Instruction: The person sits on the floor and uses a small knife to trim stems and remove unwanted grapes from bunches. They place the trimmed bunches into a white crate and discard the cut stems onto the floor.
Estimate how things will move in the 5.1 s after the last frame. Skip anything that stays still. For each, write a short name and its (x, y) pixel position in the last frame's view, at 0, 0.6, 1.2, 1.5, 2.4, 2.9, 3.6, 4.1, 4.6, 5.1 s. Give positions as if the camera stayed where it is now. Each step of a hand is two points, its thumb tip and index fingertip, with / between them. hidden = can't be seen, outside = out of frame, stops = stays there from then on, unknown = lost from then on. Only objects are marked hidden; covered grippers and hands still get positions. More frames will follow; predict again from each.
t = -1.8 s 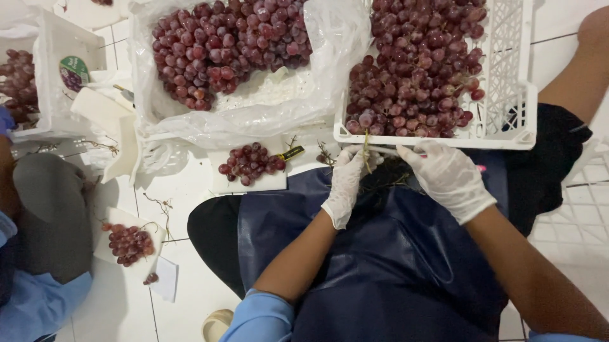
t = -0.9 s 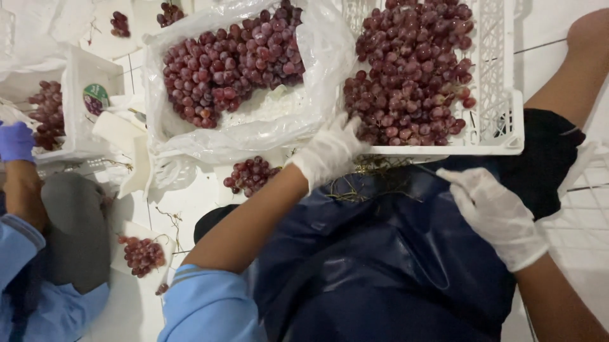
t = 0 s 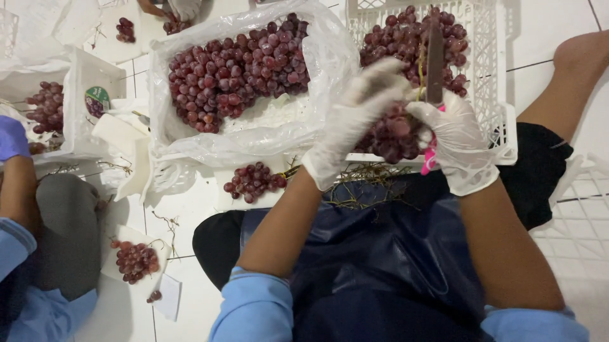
small knife with pink handle: (433, 95) (409, 123) (403, 158) (430, 157) (431, 161) (412, 165) (389, 172) (402, 162) (398, 164) (417, 171)
bunch of red grapes with long stem: (396, 128) (382, 143) (371, 131) (371, 131) hidden hidden hidden hidden hidden hidden
grape stem with a few grapes: hidden hidden hidden hidden (385, 106) (367, 158) (350, 166) (361, 171) (367, 177) (351, 183)
left hand: (410, 92)/(399, 60) (379, 157)/(366, 152) (367, 166)/(368, 157) (359, 130)/(375, 110) (390, 133)/(390, 121) (367, 160)/(361, 159) (375, 165)/(358, 154) (367, 169)/(364, 165) (370, 184)/(363, 182) (348, 187)/(342, 193)
right hand: (408, 105)/(412, 98) (390, 126)/(398, 118) (402, 164)/(400, 148) (429, 165)/(425, 157) (433, 167)/(426, 163) (416, 173)/(412, 158) (397, 179)/(386, 167) (406, 166)/(382, 153) (389, 162)/(375, 153) (426, 181)/(419, 166)

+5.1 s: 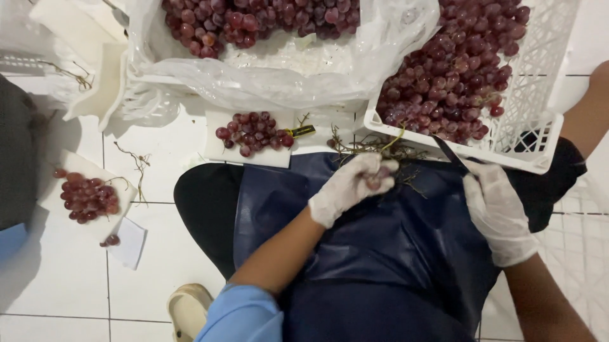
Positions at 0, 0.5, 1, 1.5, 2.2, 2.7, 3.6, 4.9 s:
small knife with pink handle: (462, 165) (511, 169) (443, 171) (438, 164) (423, 165) (452, 169) (452, 111) (457, 98)
bunch of red grapes with long stem: hidden hidden hidden hidden hidden hidden (411, 98) (424, 123)
grape stem with a few grapes: (383, 161) (424, 131) (389, 152) (386, 153) (400, 152) (381, 159) hidden hidden
left hand: (378, 165)/(369, 171) (473, 125)/(437, 115) (396, 140)/(392, 135) (397, 143)/(399, 141) (400, 153)/(403, 154) (378, 174)/(381, 172) (399, 101)/(407, 96) (420, 103)/(419, 100)
right hand: (469, 178)/(466, 160) (510, 181)/(515, 167) (452, 188)/(448, 163) (439, 177)/(421, 153) (430, 177)/(408, 148) (454, 184)/(447, 156) (429, 129)/(439, 105) (448, 85)/(437, 83)

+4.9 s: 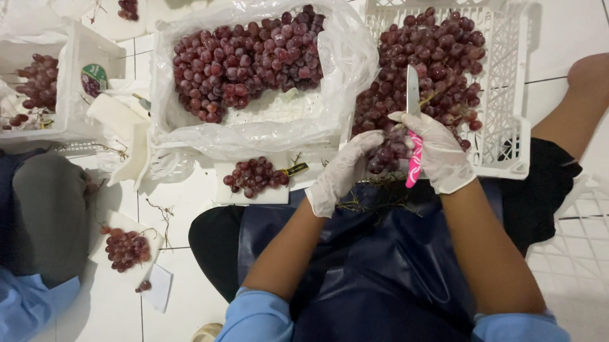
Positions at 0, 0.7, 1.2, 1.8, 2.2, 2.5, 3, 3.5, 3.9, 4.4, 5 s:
small knife with pink handle: (414, 125) (422, 101) (457, 121) (413, 149) (395, 192) (409, 187) (476, 178) (391, 169) (381, 162) (391, 181) (390, 173)
bunch of red grapes with long stem: (393, 150) (393, 138) (380, 151) (388, 148) (383, 173) (390, 172) (379, 163) (373, 165) (373, 164) (380, 162) (375, 163)
left hand: (381, 135)/(385, 131) (381, 140)/(376, 123) (378, 160)/(371, 137) (388, 149)/(380, 135) (382, 161)/(383, 164) (391, 166)/(388, 171) (382, 166)/(370, 160) (378, 172)/(374, 161) (381, 164)/(376, 163) (376, 167)/(375, 168) (375, 170)/(374, 167)
right hand: (402, 116)/(396, 115) (399, 104)/(400, 94) (444, 125)/(437, 113) (399, 147)/(403, 140) (390, 190)/(380, 171) (413, 198)/(407, 179) (454, 173)/(457, 164) (373, 169)/(380, 158) (379, 167)/(382, 153) (380, 181)/(382, 170) (371, 168)/(379, 169)

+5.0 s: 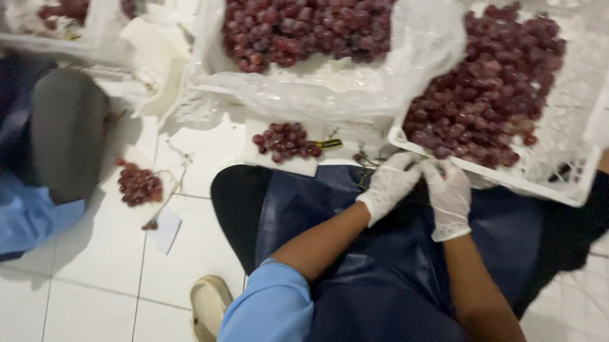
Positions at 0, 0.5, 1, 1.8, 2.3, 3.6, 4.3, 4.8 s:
small knife with pink handle: (440, 171) (449, 171) (450, 174) (483, 175) (468, 188) (477, 172) (476, 175) (483, 162)
bunch of red grapes with long stem: (426, 157) (434, 168) (437, 153) (454, 168) (450, 157) (447, 159) (451, 164) (457, 164)
left hand: (425, 164)/(423, 160) (432, 170)/(429, 169) (327, 142)/(314, 137) (439, 201)/(441, 204) (436, 169)/(437, 162) (443, 164)/(444, 164) (428, 168)/(436, 154) (446, 166)/(442, 166)
right hand: (421, 161)/(427, 163) (431, 166)/(435, 173) (433, 175)/(436, 168) (474, 184)/(476, 171) (453, 180)/(457, 166) (479, 176)/(482, 159) (478, 186)/(477, 173) (448, 175)/(477, 145)

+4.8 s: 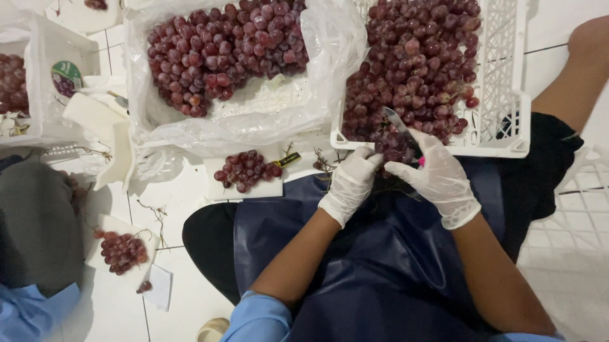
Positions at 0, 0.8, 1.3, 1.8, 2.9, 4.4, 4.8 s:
small knife with pink handle: (411, 143) (414, 144) (419, 169) (413, 163) (389, 126) (415, 170) (409, 157)
bunch of red grapes with long stem: (392, 150) (393, 157) (393, 164) (394, 166) (364, 137) (377, 153) (387, 146)
left hand: (384, 154)/(382, 155) (394, 170)/(390, 159) (391, 159)/(390, 156) (389, 160)/(395, 158) (360, 142)/(359, 127) (366, 154)/(368, 143) (379, 163)/(373, 141)
right hand: (384, 164)/(403, 127) (399, 154)/(405, 133) (400, 174)/(408, 156) (400, 168)/(410, 151) (377, 128)/(362, 122) (419, 180)/(419, 160) (403, 168)/(404, 157)

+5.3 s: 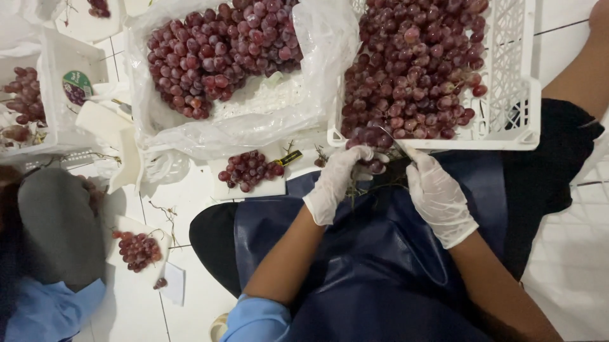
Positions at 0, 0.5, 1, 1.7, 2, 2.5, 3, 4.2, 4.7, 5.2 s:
small knife with pink handle: (407, 155) (396, 168) (393, 162) (404, 157) (396, 155) (390, 149) (396, 147) (415, 151) (399, 151) (397, 151)
left hand: (373, 154)/(376, 148) (371, 154)/(368, 144) (363, 157)/(359, 153) (375, 153)/(373, 148) (377, 151)/(372, 150) (372, 146)/(368, 148) (366, 147)/(371, 148) (387, 141)/(382, 134) (380, 142)/(367, 131) (375, 146)/(369, 140)
right hand: (401, 159)/(404, 139) (401, 174)/(401, 164) (396, 169)/(403, 156) (403, 168)/(396, 151) (404, 170)/(400, 158) (398, 158)/(397, 149) (390, 146)/(397, 149) (421, 167)/(421, 158) (397, 166)/(404, 156) (396, 167)/(409, 157)

